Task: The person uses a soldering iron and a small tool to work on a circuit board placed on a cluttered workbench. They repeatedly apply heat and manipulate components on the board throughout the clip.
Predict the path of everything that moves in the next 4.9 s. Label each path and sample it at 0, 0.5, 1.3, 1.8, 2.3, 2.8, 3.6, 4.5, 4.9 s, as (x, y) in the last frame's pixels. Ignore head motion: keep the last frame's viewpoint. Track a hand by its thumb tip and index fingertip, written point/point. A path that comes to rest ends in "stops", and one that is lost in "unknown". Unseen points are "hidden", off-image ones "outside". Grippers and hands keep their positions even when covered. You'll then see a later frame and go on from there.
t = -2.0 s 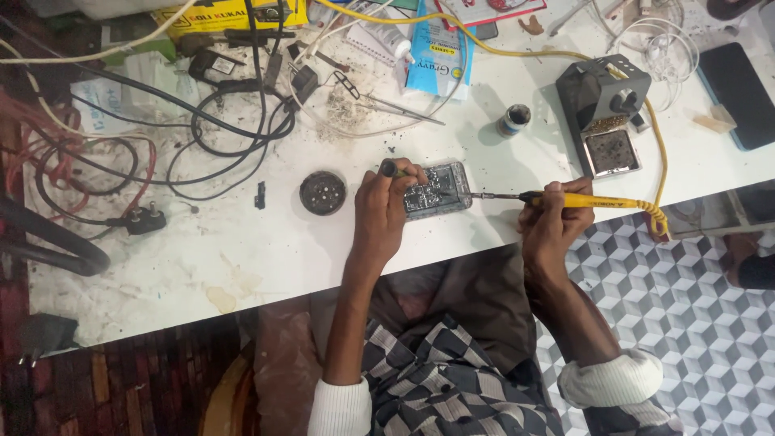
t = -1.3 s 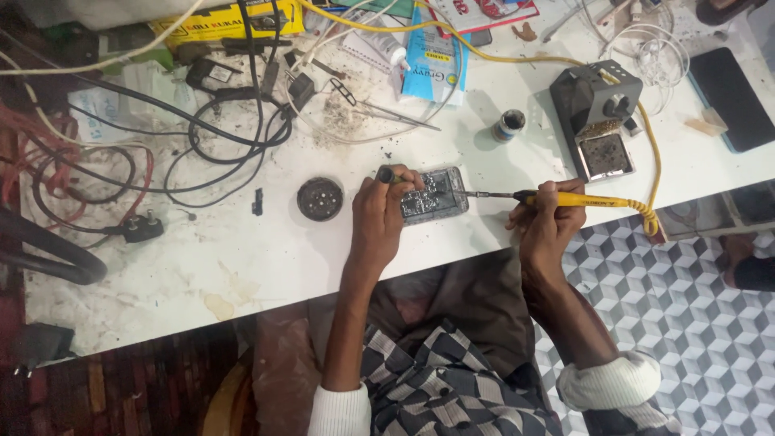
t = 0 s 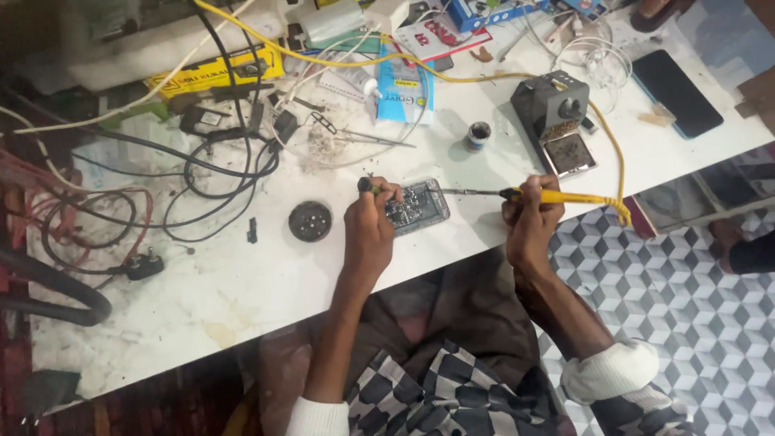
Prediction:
yellow soldering iron: (533, 196) (576, 177) (557, 178) (544, 183) (537, 185) (533, 185) (523, 181) stops
right hand: (533, 177)/(531, 187) (581, 160)/(569, 170) (563, 160)/(546, 179) (554, 174)/(535, 178) (549, 171)/(535, 182) (539, 167)/(533, 180) (525, 164)/(521, 179) stops

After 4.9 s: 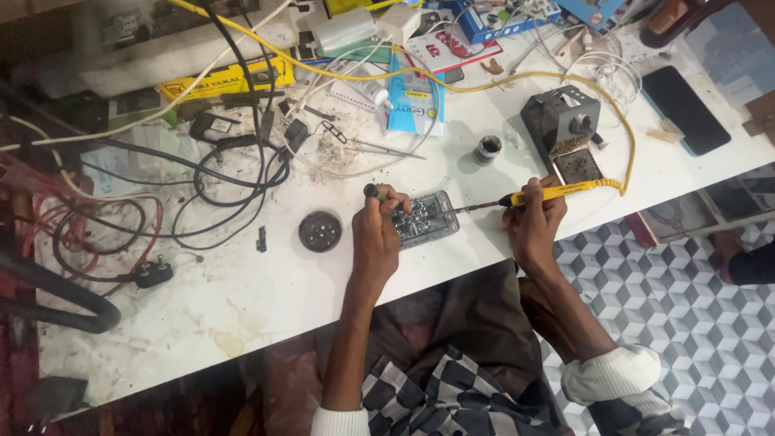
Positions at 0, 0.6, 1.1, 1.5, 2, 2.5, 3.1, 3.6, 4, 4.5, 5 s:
yellow soldering iron: (535, 196) (538, 193) (549, 204) (553, 206) (532, 199) (528, 197) stops
right hand: (536, 179)/(530, 194) (536, 178)/(532, 191) (553, 188)/(543, 201) (558, 186)/(547, 200) (534, 184)/(527, 198) (526, 177)/(521, 195) (519, 178)/(515, 196) stops

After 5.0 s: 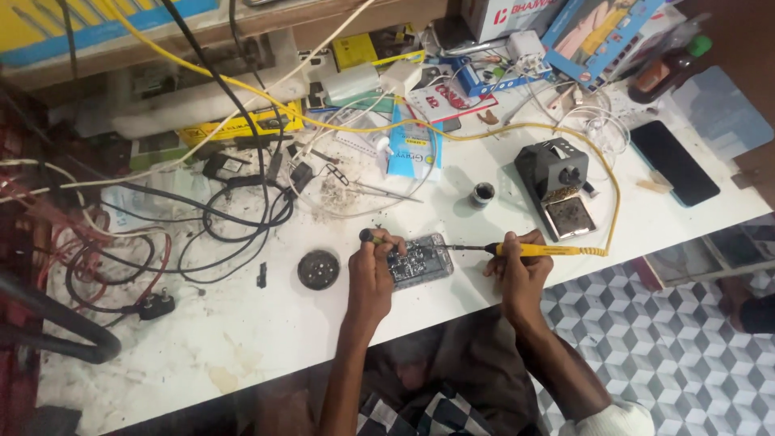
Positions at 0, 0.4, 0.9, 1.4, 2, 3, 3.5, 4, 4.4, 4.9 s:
yellow soldering iron: (517, 249) (528, 246) (519, 245) (520, 243) (514, 245) (536, 237) (514, 238) (512, 236) stops
right hand: (512, 231)/(511, 245) (529, 229)/(525, 243) (515, 229)/(514, 241) (519, 231)/(511, 235) (494, 241)/(505, 235) (527, 227)/(531, 232) (510, 225)/(498, 233) (511, 225)/(497, 233) stops

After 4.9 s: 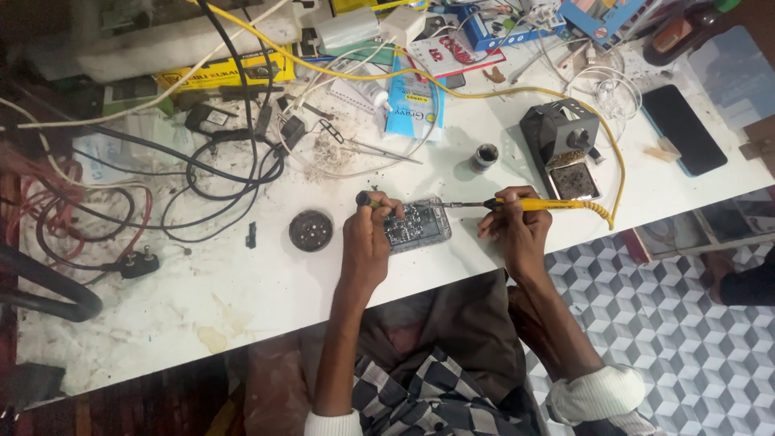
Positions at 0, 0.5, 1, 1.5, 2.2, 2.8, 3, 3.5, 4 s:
yellow soldering iron: (516, 203) (520, 204) (520, 204) (526, 209) (525, 204) (533, 204) (533, 207) (540, 202) (527, 202)
right hand: (516, 192)/(499, 199) (517, 193)/(503, 201) (519, 193)/(505, 201) (526, 194)/(514, 204) (524, 192)/(509, 199) (531, 193)/(521, 197) (534, 193)/(522, 200) (540, 189)/(528, 193) (529, 186)/(519, 192)

